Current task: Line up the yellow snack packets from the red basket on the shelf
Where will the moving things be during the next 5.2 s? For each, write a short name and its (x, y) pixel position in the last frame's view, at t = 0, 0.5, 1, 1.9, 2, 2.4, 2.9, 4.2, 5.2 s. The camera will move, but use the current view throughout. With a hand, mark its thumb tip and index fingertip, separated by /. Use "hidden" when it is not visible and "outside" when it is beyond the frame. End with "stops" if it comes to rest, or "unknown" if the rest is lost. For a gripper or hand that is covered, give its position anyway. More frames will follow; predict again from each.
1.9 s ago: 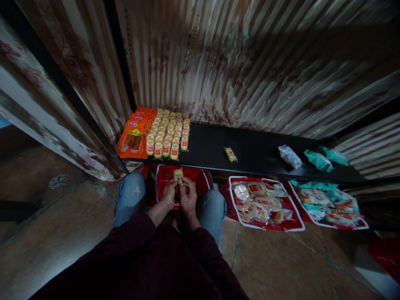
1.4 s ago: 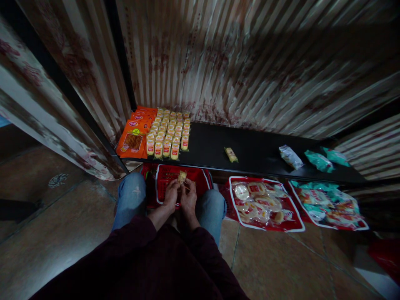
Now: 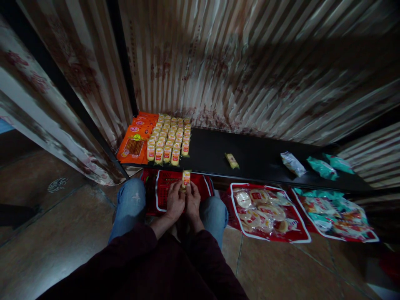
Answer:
yellow snack packet: (186, 178) (188, 159) (186, 152) (185, 150) (185, 150) (185, 151) (185, 152) (176, 150) (183, 149)
left hand: (181, 192)/(185, 182) (186, 172)/(189, 163) (189, 163)/(190, 157) (190, 164)/(189, 157) (189, 164)/(189, 157) (184, 171)/(188, 160) (178, 166)/(178, 153) (161, 159)/(157, 147) (163, 160)/(159, 147)
right hand: (189, 185)/(188, 181) (190, 165)/(190, 162) (188, 159)/(189, 156) (193, 147)/(189, 146) (192, 147)/(187, 146) (192, 149)/(190, 147) (190, 147)/(193, 145) (179, 150)/(188, 145) (184, 150)/(191, 145)

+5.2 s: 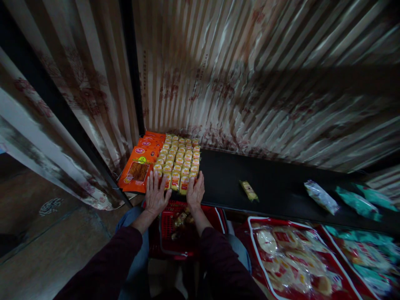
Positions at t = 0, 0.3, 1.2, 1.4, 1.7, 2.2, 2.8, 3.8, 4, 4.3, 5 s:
left hand: (169, 190)/(166, 174) (168, 186)/(164, 171) (183, 189)/(182, 173) (198, 188)/(198, 172) (203, 185)/(203, 173) (203, 185)/(203, 173) (202, 185)/(203, 174) (205, 198)/(207, 185) (206, 209)/(208, 195) (201, 220)/(204, 210) (188, 217)/(193, 205)
right hand: (194, 179)/(201, 172) (202, 173)/(205, 168) (209, 167)/(206, 164) (211, 162)/(206, 159) (209, 158)/(202, 155) (211, 155)/(205, 153) (210, 150)/(203, 147) (217, 161)/(209, 156) (220, 172)/(212, 165) (218, 184)/(209, 176) (210, 195)/(204, 185)

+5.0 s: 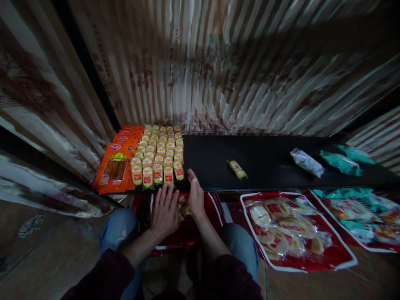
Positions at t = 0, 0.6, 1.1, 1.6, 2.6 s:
left hand: (175, 208)/(179, 194) (177, 200)/(176, 184) (178, 199)/(178, 183) (180, 196)/(179, 182) (178, 194)/(179, 178)
right hand: (195, 180)/(189, 171) (182, 182)/(181, 174) (183, 177)/(182, 168) (184, 160)/(181, 157) (185, 161)/(183, 156)

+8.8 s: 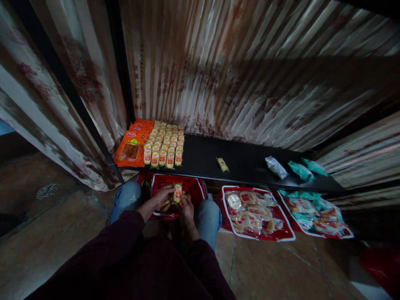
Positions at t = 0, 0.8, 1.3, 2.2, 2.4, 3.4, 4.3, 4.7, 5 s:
yellow snack packet: (177, 193) (184, 186) (181, 184) (185, 183) (186, 181) (190, 174) (188, 169) (184, 162) (183, 160)
left hand: (178, 189)/(177, 190) (180, 188)/(180, 187) (184, 189)/(184, 189) (186, 185)/(185, 184) (187, 183)/(186, 182) (191, 175)/(190, 174) unknown
right hand: (182, 196)/(182, 197) (186, 192)/(187, 188) (183, 193)/(184, 187) (188, 189)/(189, 186) (190, 186)/(190, 184) (196, 179)/(194, 177) (189, 172)/(189, 170) (186, 167)/(185, 164) (184, 165)/(184, 164)

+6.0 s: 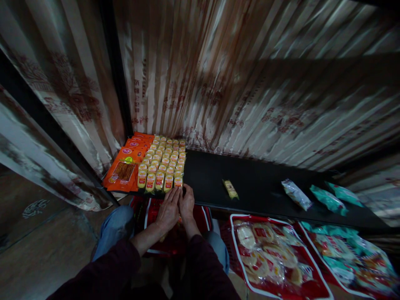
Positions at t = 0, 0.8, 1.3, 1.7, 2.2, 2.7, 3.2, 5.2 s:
yellow snack packet: (178, 183) (178, 184) (178, 183) (177, 183) (178, 184) (178, 183) (178, 182) (181, 194)
right hand: (183, 189)/(182, 185) (181, 193)/(181, 189) (181, 192)/(182, 186) (180, 193)/(181, 185) (180, 194)/(183, 185) (181, 187)/(181, 181) (177, 188)/(184, 182) (164, 222)/(162, 222)

